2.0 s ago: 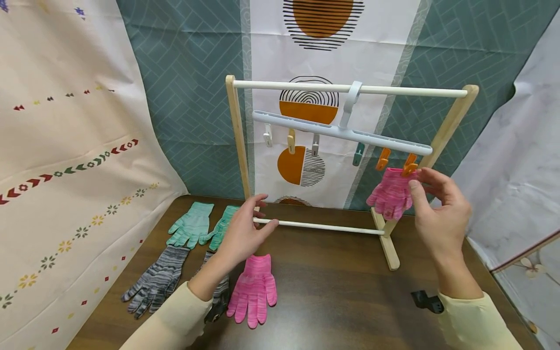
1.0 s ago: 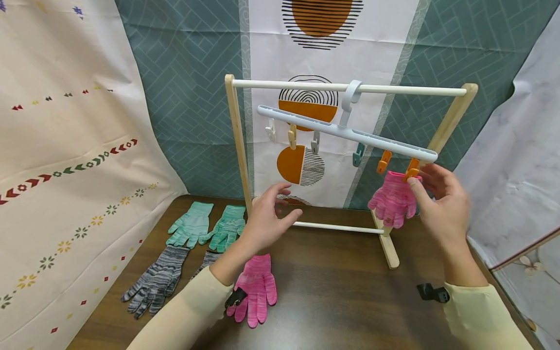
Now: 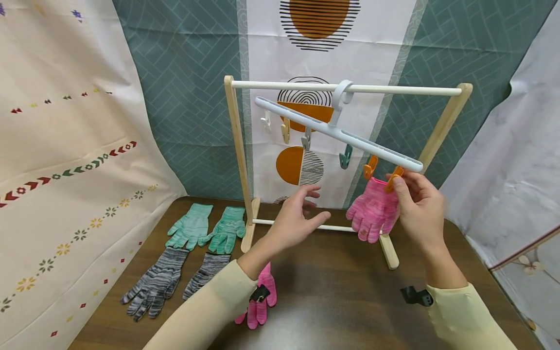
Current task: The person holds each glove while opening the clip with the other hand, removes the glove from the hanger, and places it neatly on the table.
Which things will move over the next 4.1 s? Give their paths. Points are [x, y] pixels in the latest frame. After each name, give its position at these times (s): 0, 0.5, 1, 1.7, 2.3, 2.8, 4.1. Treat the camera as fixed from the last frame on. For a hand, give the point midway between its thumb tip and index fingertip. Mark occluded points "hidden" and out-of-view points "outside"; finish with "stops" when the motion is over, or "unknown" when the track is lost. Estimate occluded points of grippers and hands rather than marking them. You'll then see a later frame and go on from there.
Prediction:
pink knit glove: [374, 208] [364, 210] [363, 213] [361, 214] [360, 214] [359, 215] [354, 218]
light blue clip hanger: [333, 132] [323, 132] stops
left hand: [323, 200] [341, 196] [356, 197] [355, 202] [354, 202] [353, 203] [351, 206]
right hand: [393, 175] [382, 175] [379, 175] [380, 174] stops

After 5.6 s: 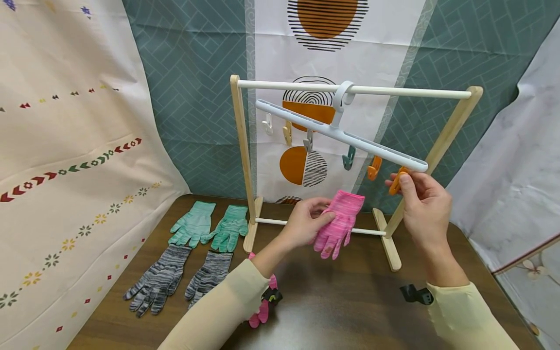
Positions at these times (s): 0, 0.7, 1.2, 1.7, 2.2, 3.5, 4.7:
pink knit glove: [339, 223] [329, 228] [324, 232] [318, 242] [315, 254] [308, 285] [306, 290]
left hand: [334, 210] [324, 212] [319, 216] [313, 224] [310, 236] [301, 264] [293, 266]
right hand: [398, 172] [401, 173] [407, 172] stops

